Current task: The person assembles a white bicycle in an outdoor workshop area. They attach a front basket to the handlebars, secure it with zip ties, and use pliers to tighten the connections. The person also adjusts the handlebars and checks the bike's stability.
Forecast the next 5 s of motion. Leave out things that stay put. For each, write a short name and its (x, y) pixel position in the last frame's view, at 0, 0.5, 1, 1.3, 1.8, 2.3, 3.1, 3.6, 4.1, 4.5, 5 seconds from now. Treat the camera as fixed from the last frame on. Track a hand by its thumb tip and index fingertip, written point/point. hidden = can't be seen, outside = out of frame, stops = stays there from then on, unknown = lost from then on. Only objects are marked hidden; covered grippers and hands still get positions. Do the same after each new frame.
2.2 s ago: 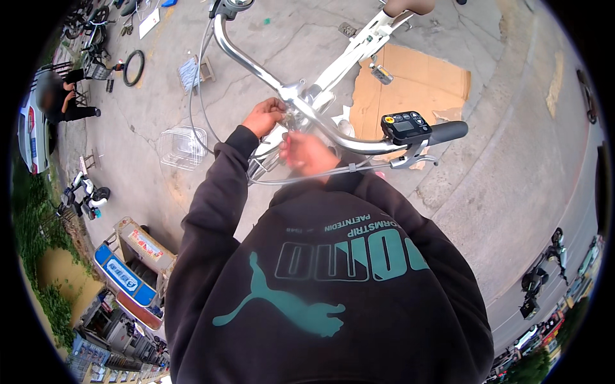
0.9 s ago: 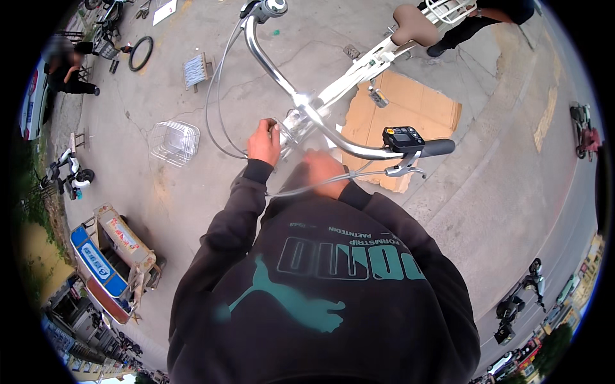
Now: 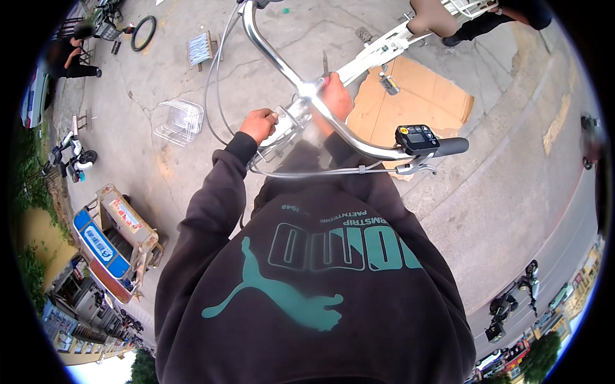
red-handled pliers: (326, 69) (324, 71) (330, 69) (329, 68) (328, 68) (325, 66) (323, 71) (321, 68) (319, 65) (317, 66) (341, 140)
white bicycle: (346, 75) (344, 70) (348, 69) (346, 70) (348, 72) (352, 73) (363, 72) (353, 73) (350, 75) (350, 76) (344, 79)
left hand: (276, 114)/(277, 122) (276, 118)/(279, 114) (271, 103)/(267, 91) (282, 110)/(292, 118) (287, 113)/(290, 117) (287, 115)/(291, 117) (286, 117)/(290, 115) (305, 117)/(307, 118) (324, 131)/(327, 133) (315, 149)/(315, 142) (325, 142)/(323, 141)
right hand: (311, 84)/(326, 85) (312, 89)/(326, 86) (317, 90)/(329, 85) (315, 87)/(328, 84) (314, 82)/(327, 84) (312, 84)/(325, 83) (314, 85)/(323, 82) (314, 84)/(323, 79) (309, 85)/(321, 79) (310, 86)/(320, 80) (332, 139)/(332, 141)

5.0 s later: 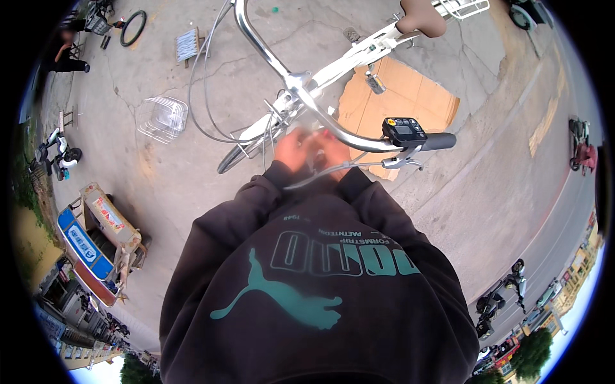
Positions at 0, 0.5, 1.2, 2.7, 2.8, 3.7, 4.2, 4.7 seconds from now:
red-handled pliers: (325, 135) (403, 195) (299, 108) (283, 128) (283, 130) (306, 116) (296, 115) (300, 118)
left hand: (309, 138)/(306, 137) (270, 104)/(272, 96) (280, 99)/(283, 95) (280, 99)/(281, 95) (280, 99)/(281, 95) (277, 94)/(278, 93) (277, 96)/(277, 100) (267, 85)/(273, 89)
right hand: (316, 135)/(316, 137) (391, 187)/(392, 187) (291, 102)/(288, 108) (286, 123)/(279, 128) (286, 123)/(279, 129) (293, 115)/(294, 120) (294, 107)/(290, 112) (296, 118)/(296, 118)

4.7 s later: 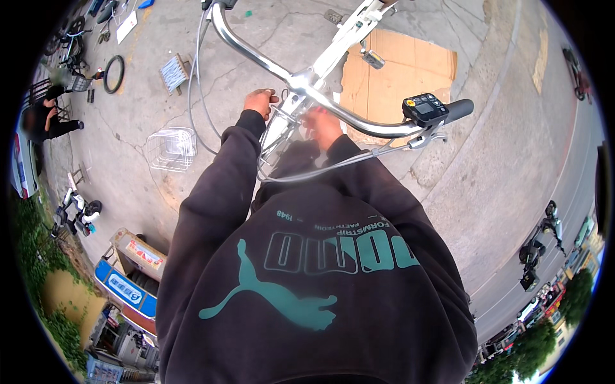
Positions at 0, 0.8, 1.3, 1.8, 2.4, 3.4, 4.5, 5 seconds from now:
red-handled pliers: (310, 114) (429, 170) (379, 176) (371, 173) (340, 236) (240, 219) (297, 185) (298, 150)
left hand: (268, 90)/(275, 92) (228, 157)/(229, 166) (269, 163)/(268, 145) (268, 152)/(271, 140) (269, 128)/(268, 118) (226, 193)/(233, 195) (263, 112)/(268, 104) (276, 94)/(277, 91)
right hand: (307, 115)/(307, 115) (418, 166)/(418, 169) (370, 178)/(372, 182) (364, 179)/(367, 182) (333, 241)/(339, 242) (236, 220)/(240, 218) (290, 181)/(291, 182) (293, 145)/(293, 148)

